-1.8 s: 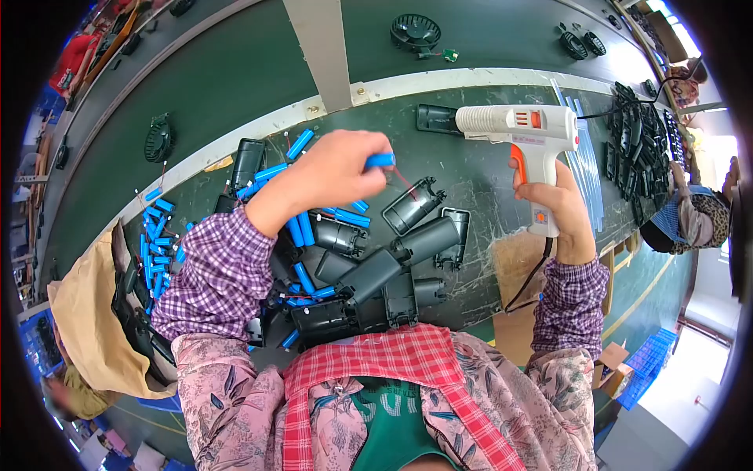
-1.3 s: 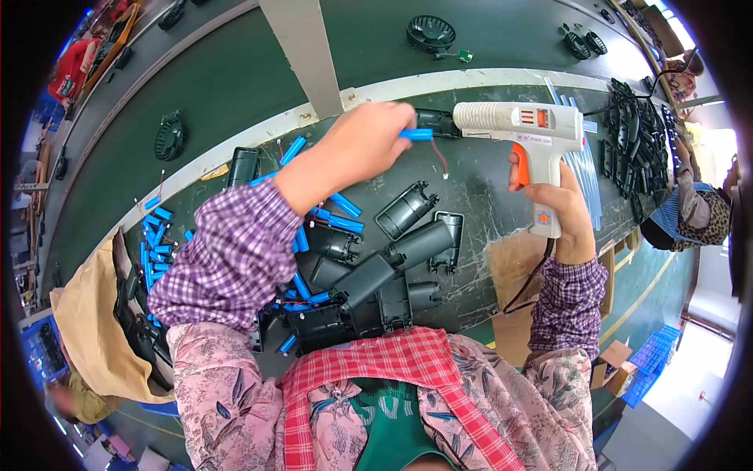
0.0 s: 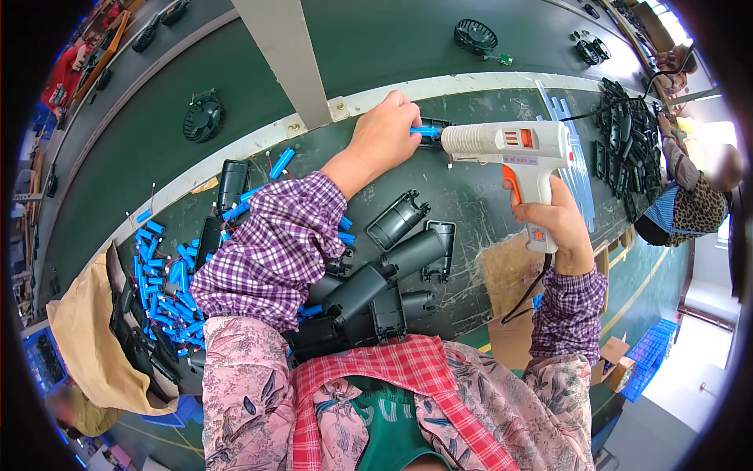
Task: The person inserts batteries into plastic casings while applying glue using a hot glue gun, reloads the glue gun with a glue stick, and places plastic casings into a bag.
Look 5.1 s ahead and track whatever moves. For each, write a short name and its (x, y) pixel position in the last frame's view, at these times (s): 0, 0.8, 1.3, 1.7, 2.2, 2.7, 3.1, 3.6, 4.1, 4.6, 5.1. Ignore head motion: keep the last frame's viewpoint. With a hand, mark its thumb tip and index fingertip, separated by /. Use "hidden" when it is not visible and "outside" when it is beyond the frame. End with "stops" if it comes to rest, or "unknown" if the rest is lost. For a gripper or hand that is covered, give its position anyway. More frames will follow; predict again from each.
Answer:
white hot glue gun: (524, 148) (522, 135) (532, 148) (522, 177) (532, 183) (534, 175) (539, 173) (518, 156) (516, 161) (513, 186) (516, 186)
black plastic casing: (397, 220) (397, 220) (397, 220) (397, 220) (397, 220) (400, 218) (403, 203) (406, 188) (408, 188) (417, 167) (417, 167)
left hand: (414, 135)/(411, 128) (411, 140)/(407, 133) (479, 211)/(466, 188) (508, 188)/(515, 191) (526, 210)/(524, 209) (405, 246)/(400, 211) (394, 226)/(395, 202) (392, 213)/(398, 178) (394, 212)/(398, 178) (413, 191)/(411, 154) (414, 191)/(410, 152)
right hand: (522, 213)/(507, 178) (520, 203)/(501, 166) (525, 218)/(502, 166) (511, 239)/(502, 198) (502, 246)/(481, 214) (520, 229)/(507, 191) (525, 231)/(509, 192) (509, 214)/(496, 187) (506, 216)/(495, 191) (507, 243)/(494, 216) (510, 242)/(498, 217)

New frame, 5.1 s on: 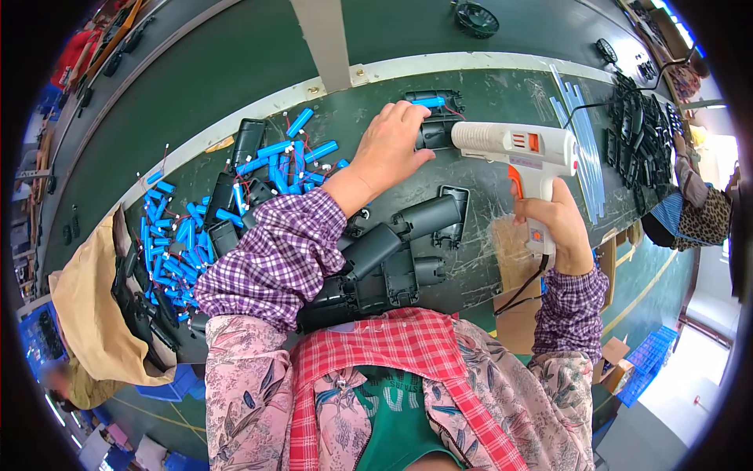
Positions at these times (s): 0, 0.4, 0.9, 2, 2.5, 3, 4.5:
white hot glue gun: (529, 152) (527, 158) (537, 160) (549, 155) (535, 139) (537, 143) (537, 117)
blue battery with wires: (300, 121) (307, 118) (320, 112) (437, 138) (440, 134) (441, 134) (433, 106)
left hand: (429, 155)/(427, 117) (302, 113)/(297, 101) (320, 125)/(325, 105) (430, 151)/(424, 138) (433, 143)/(427, 133) (428, 137)/(426, 132) (445, 227)/(444, 196)
right hand: (523, 207)/(512, 183) (526, 216)/(507, 179) (528, 216)/(512, 178) (541, 214)/(526, 174) (534, 198)/(514, 164) (537, 201)/(520, 168) (531, 170)/(512, 133)

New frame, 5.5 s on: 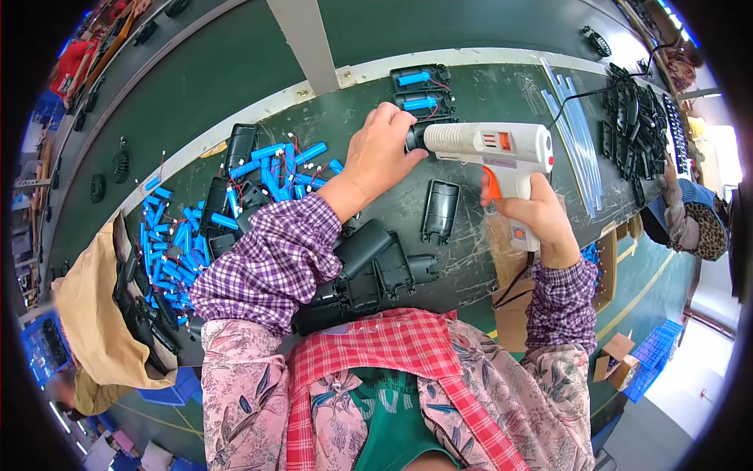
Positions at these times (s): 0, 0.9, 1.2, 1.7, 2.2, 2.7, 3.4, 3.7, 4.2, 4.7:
white hot glue gun: (502, 151) (526, 157) (528, 157) (534, 156) (525, 137) (526, 150) (540, 147) (552, 164) (537, 182) (523, 175)
blue battery with wires: (309, 153) (308, 116) (399, 166) (407, 161) (427, 134) (432, 132) (428, 127) stops
black plastic casing: (440, 211) (440, 211) (440, 211) (440, 211) (440, 211) (440, 211) (440, 211) (429, 207) (437, 158) (435, 155)
left hand: (419, 154)/(411, 123) (310, 102)/(312, 92) (397, 162)/(390, 157) (404, 168)/(400, 158) (421, 139)/(418, 131) (419, 139)/(419, 130) (413, 203)/(429, 199) (407, 217)/(418, 209) (431, 180)/(426, 150) (433, 177)/(426, 145)
right hand: (502, 209)/(483, 175) (523, 218)/(504, 169) (523, 219)/(503, 174) (530, 217)/(512, 177) (524, 197)/(506, 165) (529, 206)/(510, 176) (538, 207)/(516, 161) (545, 224)/(527, 176) (534, 240)/(519, 195) (517, 233)/(503, 203)

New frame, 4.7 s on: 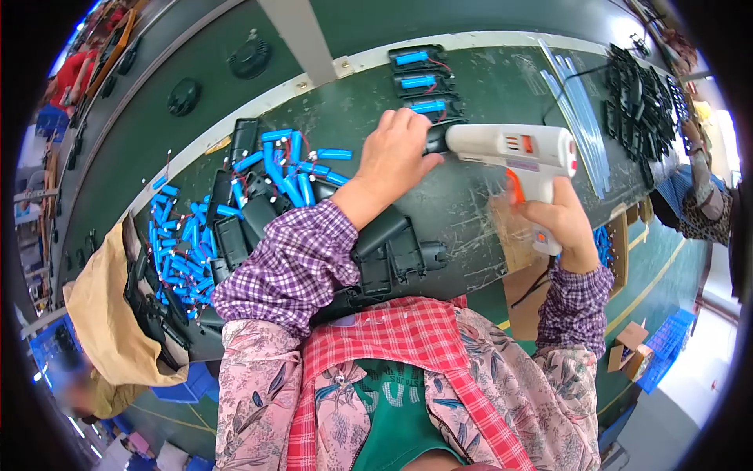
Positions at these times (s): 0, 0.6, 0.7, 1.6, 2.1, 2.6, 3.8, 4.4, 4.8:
white hot glue gun: (526, 153) (529, 156) (529, 156) (539, 156) (549, 161) (544, 152) (551, 154) (552, 167) (558, 169)
blue battery with wires: (334, 154) (342, 143) (336, 118) (413, 168) (442, 187) (444, 142) stops
black plastic casing: (405, 253) (405, 253) (405, 253) (405, 253) (405, 253) (405, 253) (405, 253) (412, 253) (447, 190)
left hand: (435, 160)/(426, 128) (334, 152)/(345, 136) (341, 130)/(350, 99) (418, 168)/(411, 164) (432, 192)/(432, 183) (437, 150)/(432, 141) (386, 132)/(384, 128) (399, 231)/(407, 229) (430, 189)/(423, 183)
right hand: (522, 213)/(507, 183) (531, 213)/(510, 172) (531, 215)/(510, 172) (536, 221)/(518, 173) (546, 219)/(529, 176) (542, 213)/(524, 171) (550, 215)/(527, 172) (548, 225)/(531, 175) (548, 228)/(533, 179)

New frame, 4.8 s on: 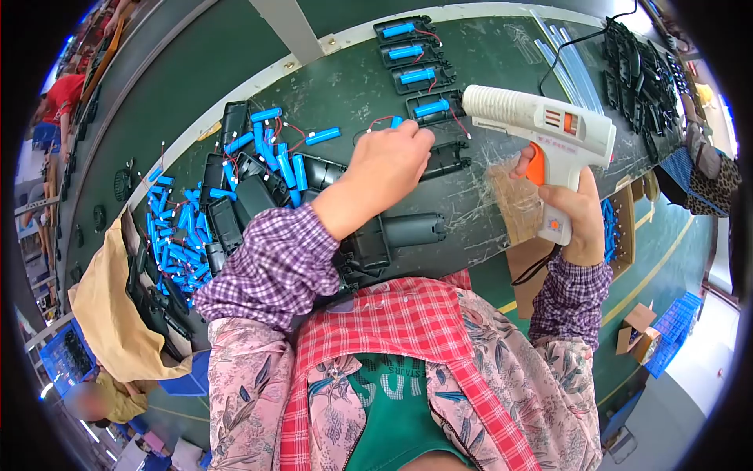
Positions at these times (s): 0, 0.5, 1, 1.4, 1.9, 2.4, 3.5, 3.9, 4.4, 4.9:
white hot glue gun: (555, 130) (545, 168) (524, 160) (540, 160) (540, 162) (550, 166) (544, 146) (546, 161) (550, 162) (562, 168)
blue battery with wires: (322, 135) (322, 135) (322, 135) (322, 135) (329, 94) (452, 197) (447, 136) stops
black plastic casing: (441, 160) (447, 145) (442, 141) (448, 139) stops
black plastic casing: (412, 230) (412, 230) (412, 230) (412, 230) (412, 230) (412, 230) (412, 230) (412, 230) (412, 230) (447, 216)
left hand: (423, 158)/(415, 152) (437, 166)/(437, 138) (441, 164)/(434, 131) (411, 142)/(403, 127) (330, 111)/(329, 85) (452, 203)/(457, 183) (442, 146)/(434, 136) (441, 145)/(432, 135) (429, 244)/(434, 215) (431, 231)/(433, 216)
right hand: (549, 192)/(530, 143) (548, 228)/(529, 176) (525, 219)/(507, 185) (541, 219)/(520, 175) (540, 223)/(520, 170) (547, 227)/(530, 175) (544, 207)/(524, 165) (547, 219)/(532, 180) (549, 222)/(531, 175) (556, 230)/(541, 171)

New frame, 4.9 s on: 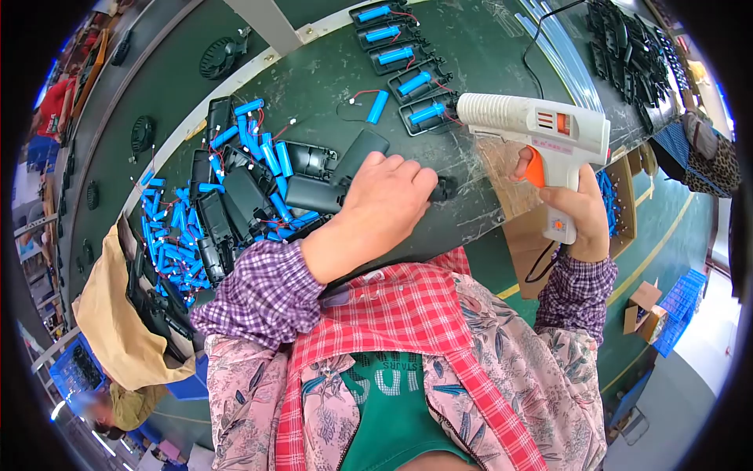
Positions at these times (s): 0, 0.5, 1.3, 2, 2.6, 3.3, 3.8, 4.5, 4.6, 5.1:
white hot glue gun: (549, 132) (559, 148) (528, 165) (540, 160) (552, 152) (551, 149) (561, 167) (551, 164) (551, 166) (555, 156)
blue battery with wires: (376, 107) (376, 107) (376, 107) (373, 101) (454, 176) (450, 182) (452, 142) (449, 139) stops
black plastic casing: (433, 190) (440, 175) (445, 148) (453, 141) stops
left hand: (419, 208)/(420, 192) (423, 194)/(427, 170) (443, 169)/(442, 135) (370, 107)/(363, 92) (459, 183)/(468, 177) (450, 191)/(453, 177) (448, 152)/(441, 143) (443, 149)/(438, 141) (443, 148)/(438, 140) (392, 161)/(366, 132)
right hand: (549, 197)/(528, 138) (558, 211)/(540, 149) (537, 225)/(514, 186) (544, 218)/(525, 168) (550, 215)/(525, 163) (544, 212)/(523, 161) (563, 226)/(545, 174) (557, 223)/(537, 177) (556, 224)/(537, 177) (555, 218)/(537, 160)

